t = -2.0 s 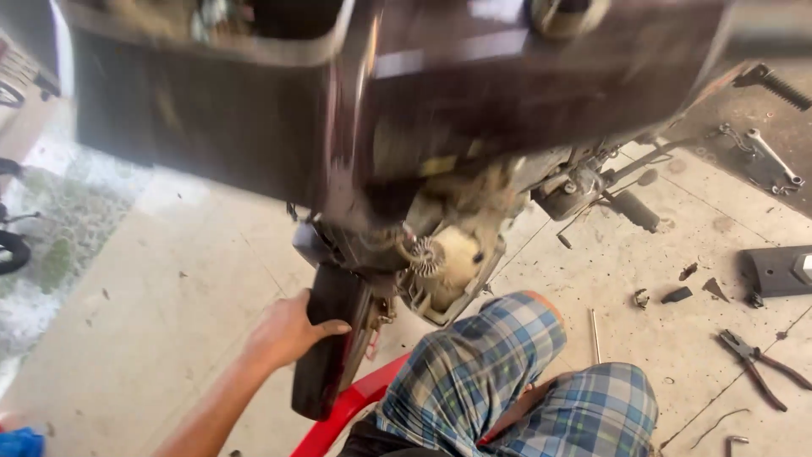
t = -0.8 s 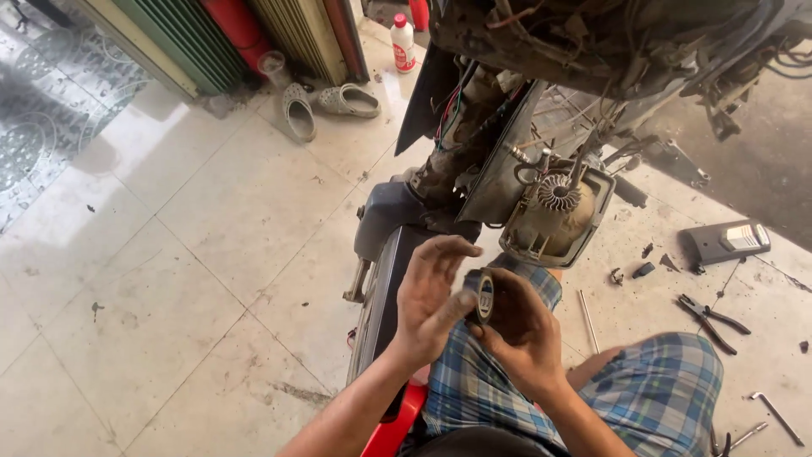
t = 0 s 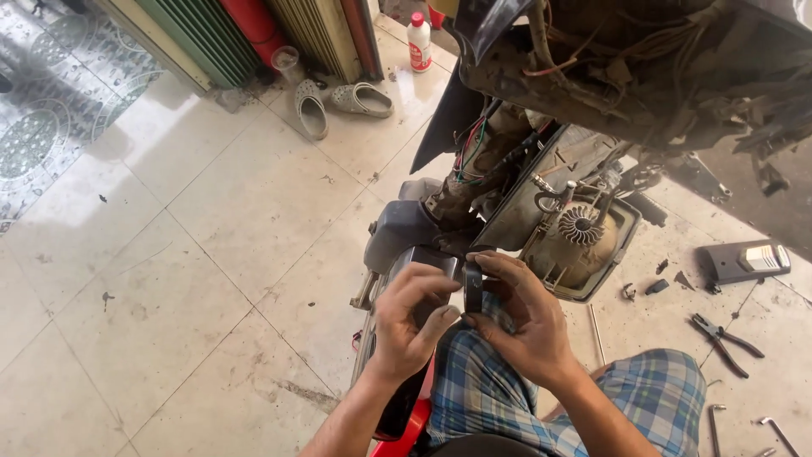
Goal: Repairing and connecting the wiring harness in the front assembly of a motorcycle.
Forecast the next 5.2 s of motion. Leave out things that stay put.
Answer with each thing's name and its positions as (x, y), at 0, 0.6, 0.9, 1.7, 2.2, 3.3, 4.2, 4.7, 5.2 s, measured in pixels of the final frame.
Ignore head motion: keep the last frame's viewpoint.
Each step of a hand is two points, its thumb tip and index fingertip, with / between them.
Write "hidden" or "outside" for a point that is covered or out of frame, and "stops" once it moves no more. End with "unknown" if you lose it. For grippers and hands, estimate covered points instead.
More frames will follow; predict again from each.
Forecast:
roll of black electrical tape: (472, 287) (481, 305) (494, 309) (542, 263) (494, 219) (518, 212) (489, 182) (486, 192) (473, 216)
left hand: (456, 313)/(463, 292) (465, 298)/(463, 288) (468, 294)/(470, 289) (472, 181)/(464, 169) (471, 184)/(473, 174) (458, 177)/(464, 157) (459, 188)/(473, 158) (465, 189)/(471, 182) (474, 185)/(470, 174)
right hand: (468, 316)/(476, 263) (471, 332)/(486, 286) (478, 326)/(495, 317) (523, 285)/(529, 258) (474, 231)/(488, 218) (502, 222)/(505, 208) (470, 199)/(475, 171) (471, 208)/(472, 184) (480, 174)/(470, 181)

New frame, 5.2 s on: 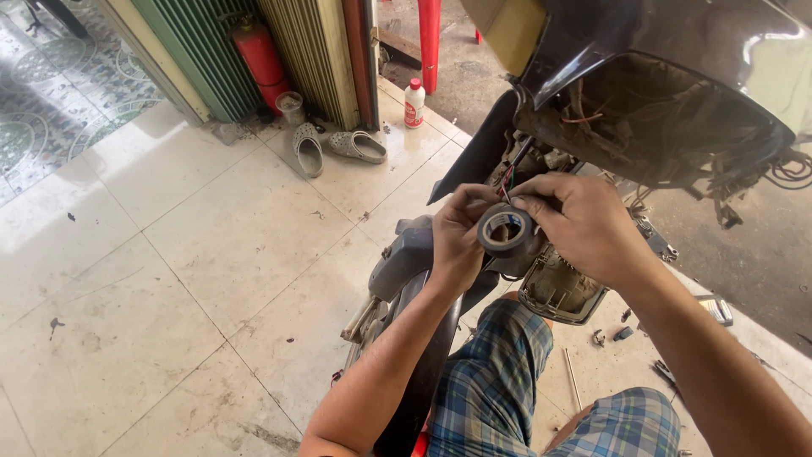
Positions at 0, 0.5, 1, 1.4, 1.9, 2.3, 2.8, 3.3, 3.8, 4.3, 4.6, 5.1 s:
roll of black electrical tape: (505, 231) (502, 232) (496, 206) (498, 199) (509, 200) (524, 201) (523, 197) (518, 192) (530, 199) (482, 215) (505, 233) (508, 219)
left hand: (503, 207)/(498, 198) (500, 202)/(490, 201) (478, 218)/(487, 180) (475, 208)/(470, 186) (481, 210)/(491, 184) (494, 209)/(503, 190) (500, 209)/(499, 191) (501, 208)/(489, 179) (506, 211)/(492, 183) (509, 211)/(481, 186) (513, 216)/(477, 177) (481, 215)/(479, 168)
right hand: (520, 192)/(510, 199) (516, 195)/(513, 196) (524, 189)/(524, 188) (494, 218)/(525, 191) (503, 227)/(531, 190) (513, 219)/(533, 184) (514, 219)/(537, 174) (545, 205)/(537, 169) (533, 204)/(530, 196) (520, 249)/(512, 220) (531, 196)/(522, 195) (535, 184)/(531, 194)

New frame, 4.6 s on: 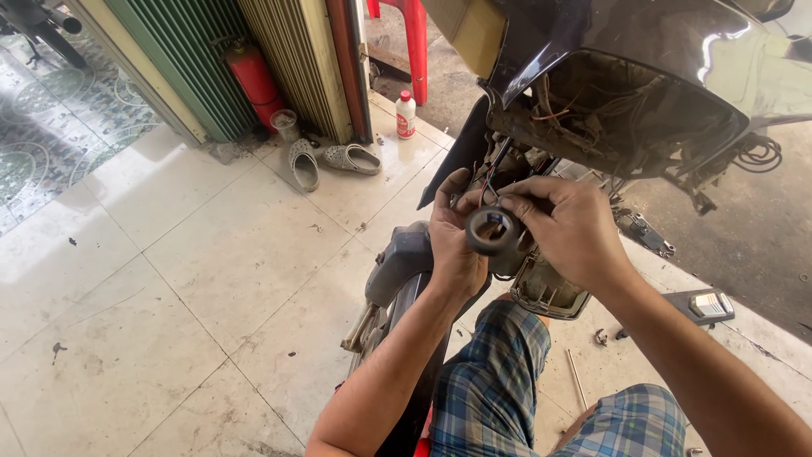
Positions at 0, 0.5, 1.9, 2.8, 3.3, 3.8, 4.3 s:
roll of black electrical tape: (491, 230) (493, 216) (506, 197) (511, 210) (520, 224) (507, 231) (469, 364)
left hand: (498, 213)/(462, 178) (466, 213)/(464, 169) (469, 205)/(483, 191) (495, 210)/(498, 198) (502, 201)/(515, 199) (511, 214)/(510, 208) (500, 206)/(505, 202)
right hand: (512, 192)/(504, 192) (515, 180)/(512, 190) (485, 218)/(519, 194) (494, 232)/(518, 210) (498, 236)/(522, 238) (496, 248)/(520, 256) (442, 361)/(474, 362)

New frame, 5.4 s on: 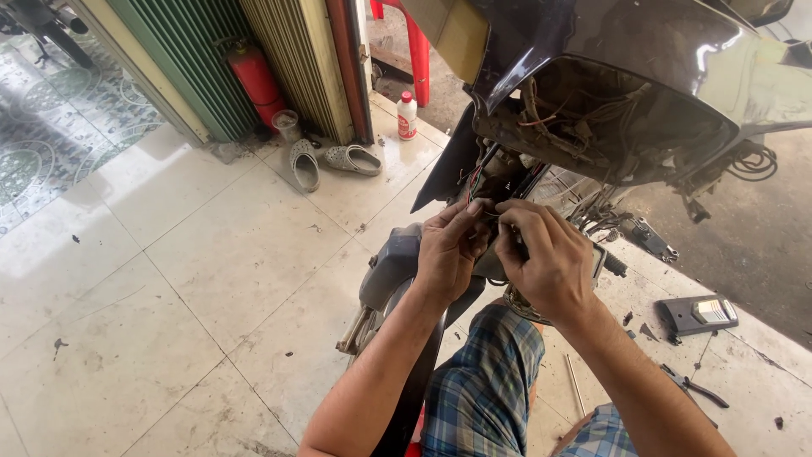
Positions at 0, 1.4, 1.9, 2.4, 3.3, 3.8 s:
roll of black electrical tape: hidden hidden hidden hidden (541, 271) (550, 230)
bundle of red, green and black wires: (475, 185) (482, 193) (490, 193) (490, 191) (470, 193) (487, 200)
left hand: (475, 207)/(485, 204) (485, 221)/(475, 202) (482, 220)/(488, 212) (483, 210)/(479, 206) (470, 211)/(475, 201) (493, 229)/(499, 218)
right hand: (503, 224)/(498, 218) (500, 210)/(500, 205) (516, 217)/(506, 205) (509, 212)/(505, 209) (562, 218)/(542, 215) (534, 219)/(539, 214)

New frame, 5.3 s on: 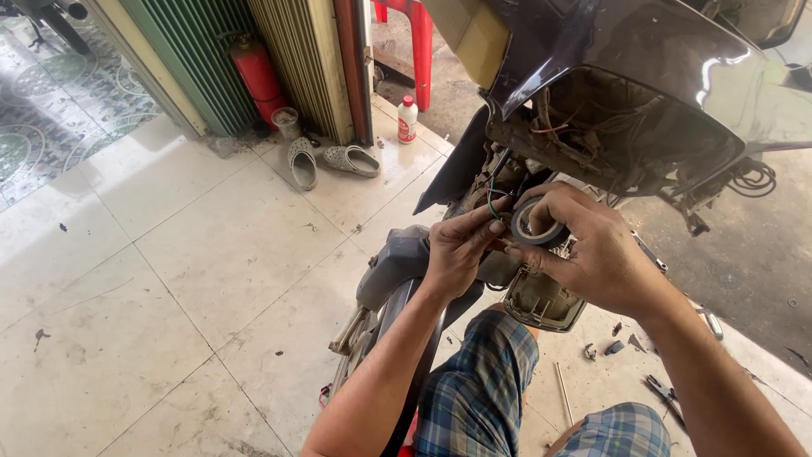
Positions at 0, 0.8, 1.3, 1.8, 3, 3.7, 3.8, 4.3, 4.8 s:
roll of black electrical tape: (539, 223) (507, 251) (497, 235) (487, 214) (485, 209) (488, 199) (489, 199) (496, 208) (496, 212)
left hand: (499, 224)/(503, 198) (493, 219)/(485, 213) (473, 241)/(492, 203) (462, 220)/(473, 191) (497, 217)/(468, 196) (499, 216)/(475, 195) (501, 216)/(474, 193) (493, 230)/(464, 190) (515, 246)/(475, 177)
right hand: (514, 251)/(539, 237) (507, 210)/(505, 207) (513, 203)/(517, 208) (503, 217)/(504, 203) (511, 208)/(506, 201) (512, 199)/(500, 183) (514, 196)/(502, 183) (524, 210)/(500, 185) (518, 219)/(497, 190)

